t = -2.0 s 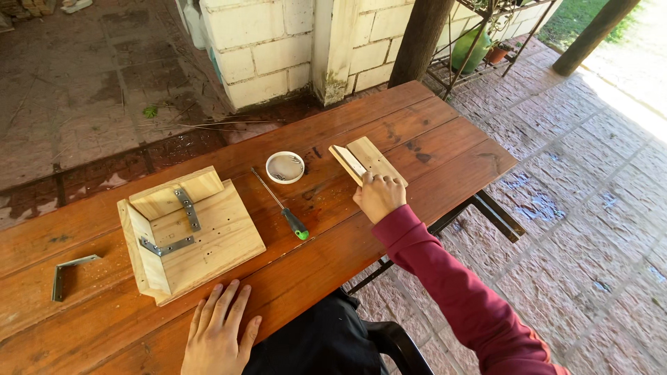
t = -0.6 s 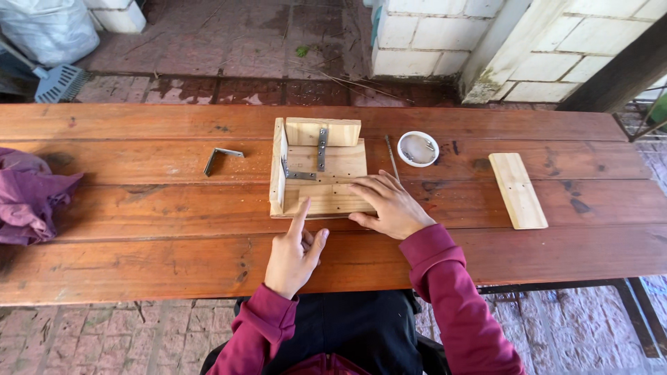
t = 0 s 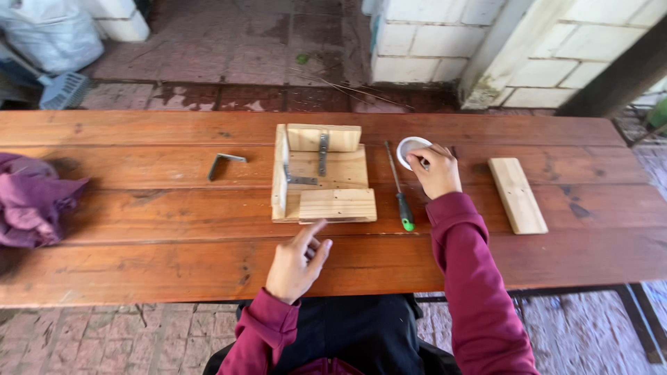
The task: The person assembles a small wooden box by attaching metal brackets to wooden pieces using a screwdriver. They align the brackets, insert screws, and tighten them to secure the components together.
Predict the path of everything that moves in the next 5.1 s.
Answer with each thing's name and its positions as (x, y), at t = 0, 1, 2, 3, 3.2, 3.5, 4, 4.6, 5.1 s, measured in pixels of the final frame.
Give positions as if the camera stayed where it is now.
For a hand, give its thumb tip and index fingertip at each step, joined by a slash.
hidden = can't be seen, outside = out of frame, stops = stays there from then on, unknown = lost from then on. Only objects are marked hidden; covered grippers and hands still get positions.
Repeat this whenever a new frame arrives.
metal L-bracket: (220, 157) hidden (342, 232) (337, 203) stops
left hand: (326, 243)/(322, 220) (194, 173)/(201, 170) (315, 221)/(316, 209) (334, 217)/(333, 213) (329, 216)/(331, 213) (332, 222)/(328, 213) stops
right hand: (413, 158)/(411, 153) (386, 173)/(385, 171) (367, 207)/(365, 185) (351, 225)/(344, 194) (348, 228)/(342, 193) (345, 231)/(342, 193) (346, 233)/(343, 196) stops

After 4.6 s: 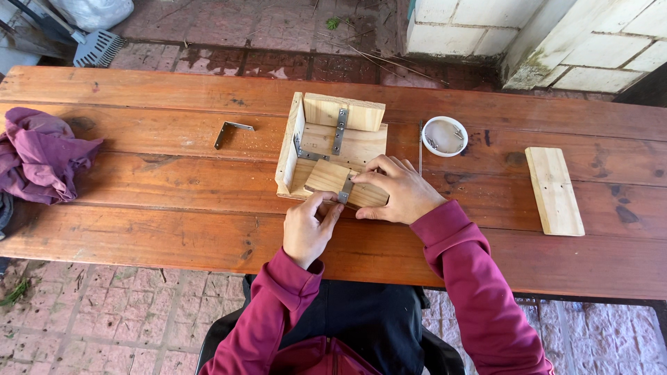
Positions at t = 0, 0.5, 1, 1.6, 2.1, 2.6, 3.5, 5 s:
right hand: (355, 218)/(358, 183) (356, 218)/(359, 183) (355, 218)/(358, 183) (362, 209)/(362, 172) (444, 144)/(440, 138) (436, 146)/(435, 142) (351, 178)/(353, 177) (353, 180)/(352, 177)

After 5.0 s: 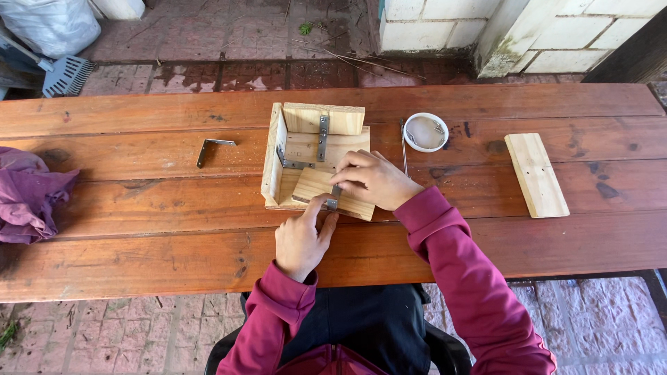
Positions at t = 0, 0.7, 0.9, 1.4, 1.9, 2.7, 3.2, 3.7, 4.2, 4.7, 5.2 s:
green and black screwdriver: (404, 156) (404, 156) (404, 156) (404, 156) (371, 157) (332, 163) (324, 164) (322, 159) (320, 147) (320, 148) (334, 140)
left hand: (335, 216)/(330, 199) (337, 216)/(329, 200) (336, 216)/(329, 200) (335, 218)/(329, 200) (320, 184)/(316, 157) (337, 174)/(345, 161) (337, 172)/(342, 159) (337, 172)/(340, 159) (333, 170)/(338, 159) (335, 171)/(342, 162) (332, 179)/(333, 166)
right hand: (339, 184)/(338, 181) (336, 183)/(342, 180) (341, 174)/(349, 172) (393, 199)/(413, 173) (436, 132)/(444, 97) (348, 147)/(325, 115) (345, 144)/(315, 113) (348, 143)/(321, 121) (314, 141)/(336, 105) (292, 106)/(358, 105) (310, 116)/(341, 96)

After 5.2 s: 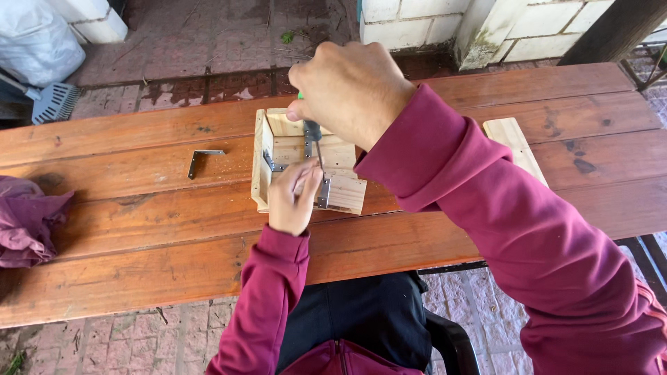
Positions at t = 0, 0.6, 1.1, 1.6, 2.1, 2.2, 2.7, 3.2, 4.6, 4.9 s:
small wooden board: (336, 193) (326, 192) (325, 192) (324, 192) (322, 198) (323, 198) (324, 191) stops
green and black screwdriver: (313, 131) (329, 160) (326, 166) (323, 172) (324, 168) (324, 167) (325, 162) (388, 161) (377, 152) (377, 152)
left hand: (321, 174)/(320, 163) (317, 208)/(321, 202) (317, 207)/(318, 202) (315, 207)/(320, 200) (313, 204)/(316, 199) (314, 204)/(318, 200) stops
right hand: (292, 114)/(320, 94) (328, 114)/(335, 120) (301, 130)/(311, 114) (301, 115)/(312, 105) (262, 116)/(269, 109) (257, 120)/(276, 105) (316, 126)/(342, 131) (397, 170)/(408, 166) (399, 123)/(396, 114) (358, 146)/(356, 141)

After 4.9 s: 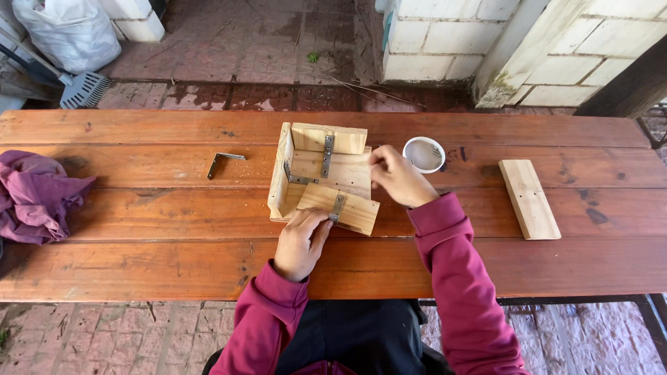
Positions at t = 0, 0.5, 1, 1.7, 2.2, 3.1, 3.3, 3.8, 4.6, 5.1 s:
green and black screwdriver: (395, 175) (395, 175) (395, 175) (395, 175) (395, 175) (425, 193) (440, 181) (380, 195) (347, 179) (324, 191)
left hand: (330, 220)/(332, 219) (331, 219)/(332, 216) (330, 222)/(328, 214) (327, 224)/(328, 217) (329, 224)/(329, 215) (316, 223)/(325, 209) (335, 232)/(325, 202) (337, 221)/(329, 205) stops
right hand: (376, 168)/(374, 163) (336, 213)/(333, 210) (343, 213)/(336, 212) (338, 214)/(335, 207) (333, 211)/(334, 208) (432, 206)/(435, 197) (458, 178)/(475, 158) (393, 189)/(395, 159) (364, 174)/(344, 116) (318, 185)/(320, 138)

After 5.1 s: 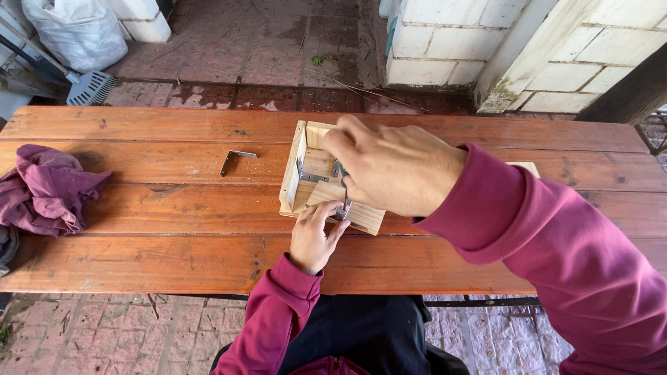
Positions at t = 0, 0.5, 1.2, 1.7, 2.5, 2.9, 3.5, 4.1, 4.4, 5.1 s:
green and black screwdriver: (345, 184) (346, 205) (358, 175) (356, 173) (354, 192) (349, 199) stops
right hand: (337, 179)/(340, 135) (335, 179)/(338, 157) (369, 167)/(362, 159) (365, 169)/(359, 157) (362, 170)/(369, 165) (344, 171)/(353, 166) (346, 154)/(350, 159) (339, 171)/(341, 165) (339, 170)/(340, 159) (315, 148)/(334, 144)

